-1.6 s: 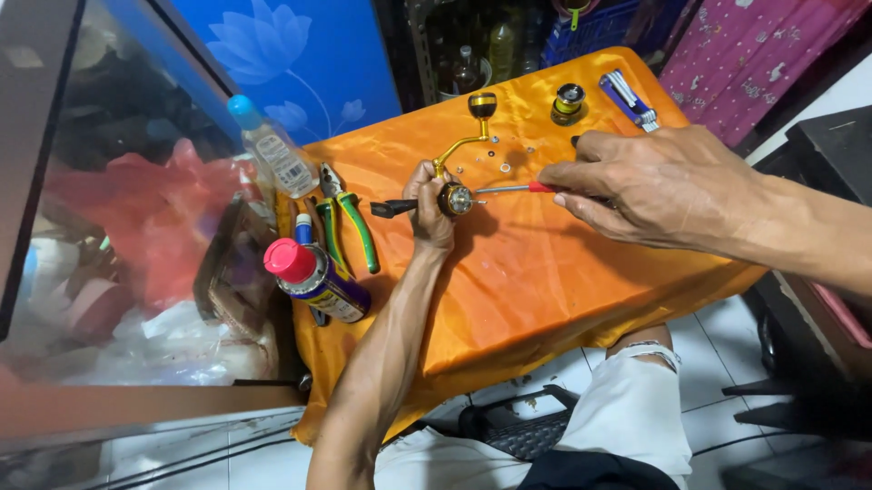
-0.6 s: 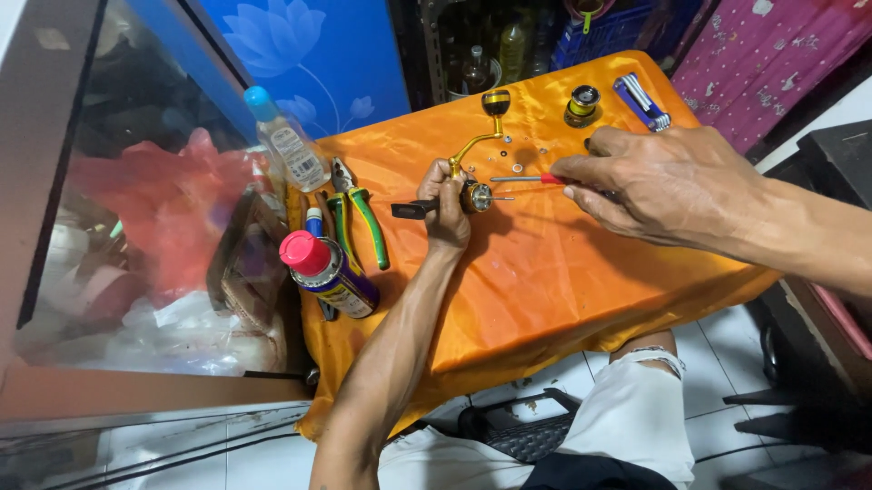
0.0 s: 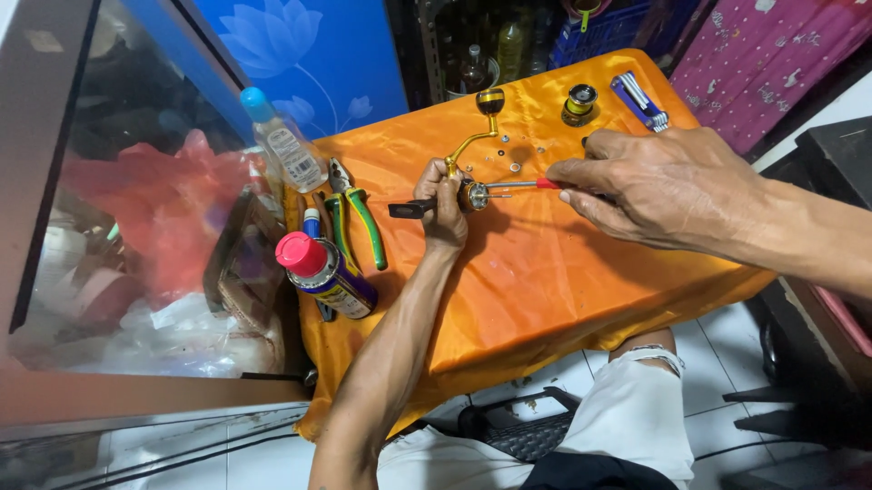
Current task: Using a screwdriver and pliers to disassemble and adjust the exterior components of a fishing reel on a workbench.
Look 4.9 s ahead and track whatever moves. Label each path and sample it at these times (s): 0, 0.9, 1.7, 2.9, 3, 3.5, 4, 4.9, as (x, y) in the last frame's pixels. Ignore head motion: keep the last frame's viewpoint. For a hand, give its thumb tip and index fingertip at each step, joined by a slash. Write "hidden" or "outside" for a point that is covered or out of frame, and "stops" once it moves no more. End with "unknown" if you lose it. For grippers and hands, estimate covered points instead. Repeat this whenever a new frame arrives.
red-handled screwdriver: (545, 182) (531, 173) (523, 172) (523, 173) stops
right hand: (575, 201)/(552, 168) (575, 168)/(528, 164) (541, 171)/(564, 161) (563, 168)/(556, 160) (545, 187)/(566, 158) (583, 169)/(569, 157) (545, 182)/(572, 153) (558, 187)/(564, 152)

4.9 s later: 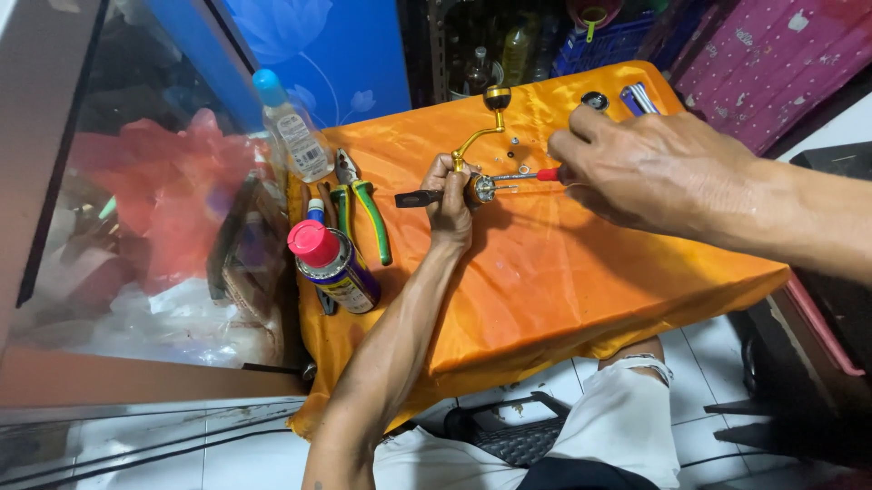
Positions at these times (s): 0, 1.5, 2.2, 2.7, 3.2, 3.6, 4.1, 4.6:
red-handled screwdriver: (548, 174) (550, 183) (542, 174) (558, 162) (558, 168) (561, 189) stops
left hand: (464, 169)/(457, 180) (461, 166)/(454, 185) (463, 168)/(455, 183) (438, 179)/(478, 173) (437, 179)/(476, 178) (483, 176)/(476, 189) (476, 172)/(471, 186) (474, 172)/(472, 185)
right hand: (575, 189)/(584, 154) (574, 202)/(568, 181) (592, 184)/(565, 167) (589, 176)/(598, 160) (620, 164)/(571, 163) (615, 189)/(576, 187) (617, 180)/(568, 183) (596, 210)/(567, 184)

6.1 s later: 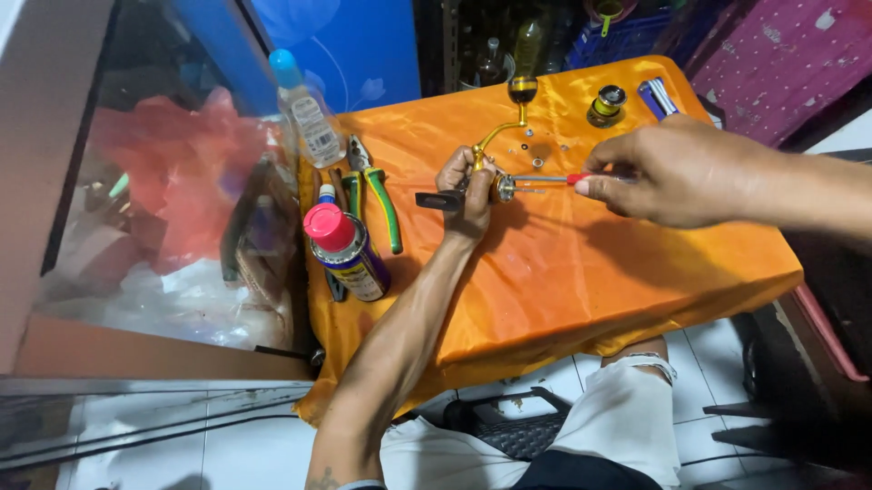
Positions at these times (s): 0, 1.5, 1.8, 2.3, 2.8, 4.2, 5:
right hand: (582, 185)/(606, 193) (625, 163)/(584, 159) (577, 186)/(608, 205) (578, 187)/(589, 191) (600, 195)/(592, 182) (603, 175)/(612, 174) (583, 195)/(605, 175)

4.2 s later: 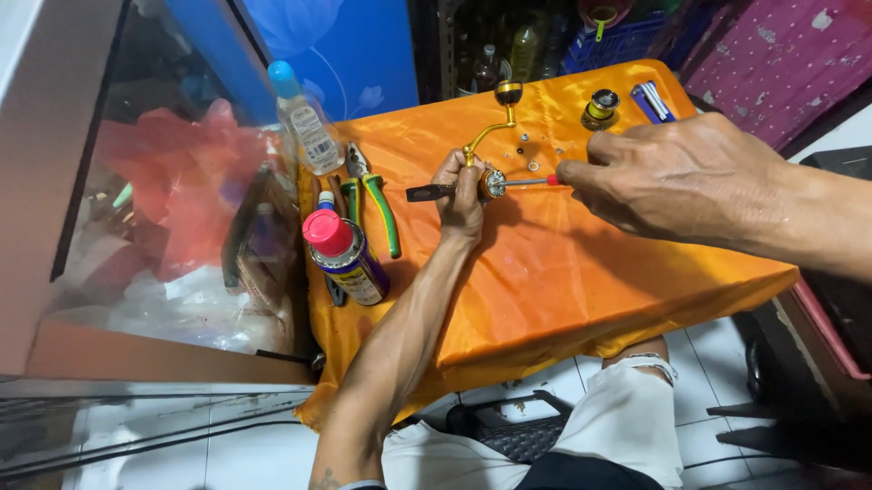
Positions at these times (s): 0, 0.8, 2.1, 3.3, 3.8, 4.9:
right hand: (593, 178)/(602, 177) (575, 197)/(596, 177) (589, 178)/(602, 170) (564, 189)/(601, 172) (565, 175)/(598, 173) (597, 161)/(565, 166)

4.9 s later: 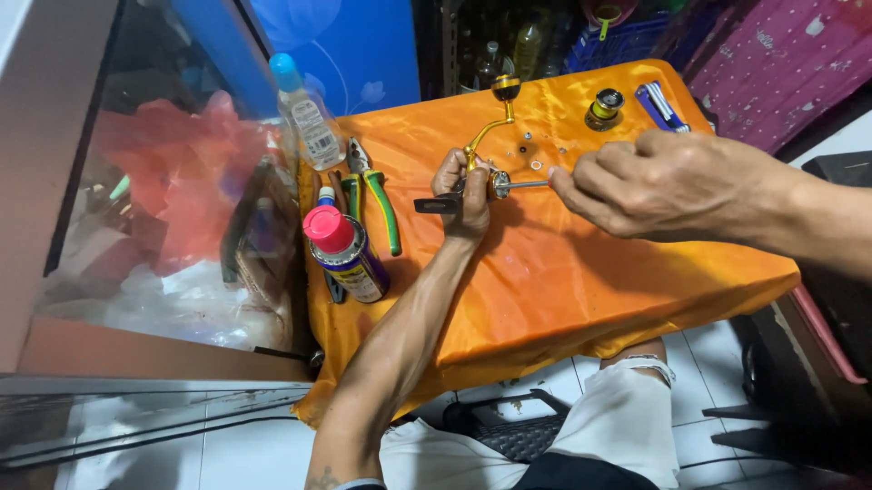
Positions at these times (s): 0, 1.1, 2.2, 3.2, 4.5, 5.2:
red-handled screwdriver: (550, 182) (558, 192) (559, 185) (560, 182) (567, 200) (566, 189)
right hand: (603, 162)/(571, 165) (577, 211)/(573, 184) (560, 198)/(570, 203) (620, 175)/(568, 176) (570, 202)/(562, 203) (586, 204)/(568, 188)

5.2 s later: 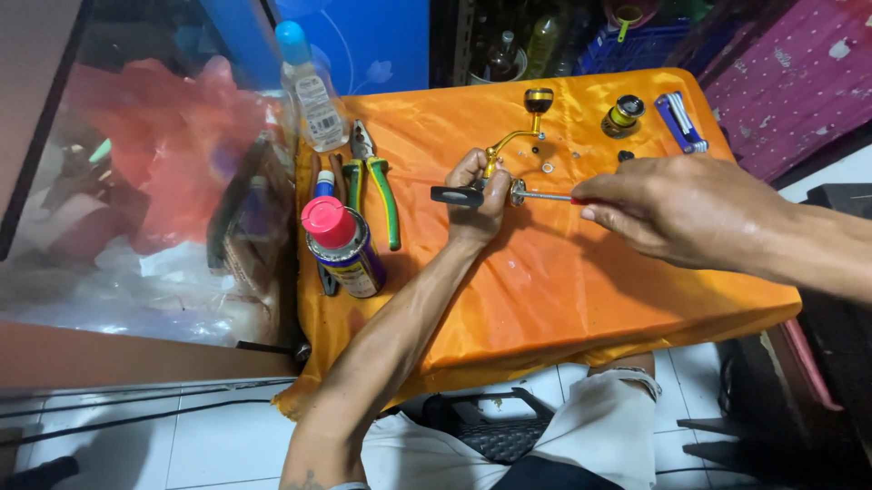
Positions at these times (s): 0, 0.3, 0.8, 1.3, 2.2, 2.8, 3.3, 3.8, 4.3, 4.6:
black and gold fishing reel: (504, 191) (500, 190) (493, 188) stops
red-handled screwdriver: (576, 199) (574, 200) (577, 185) (558, 178) (561, 181) (558, 188) (557, 181) (555, 197) stops
left hand: (504, 166)/(489, 185) (499, 166)/(483, 181) (491, 161)/(488, 175) (483, 159)/(484, 166) (480, 161)/(480, 171) (484, 163)/(486, 176) (479, 158)/(484, 176) (478, 158)/(483, 170) (472, 155)/(477, 171) (479, 161)/(481, 175)
right hand: (596, 217)/(578, 197) (594, 216)/(584, 196) (589, 199)/(599, 187) (589, 197)/(560, 159) (591, 200)/(582, 173) (604, 184)/(580, 176) (618, 180)/(573, 174) (615, 193)/(578, 196) (593, 203)/(595, 205) (605, 205)/(582, 204)

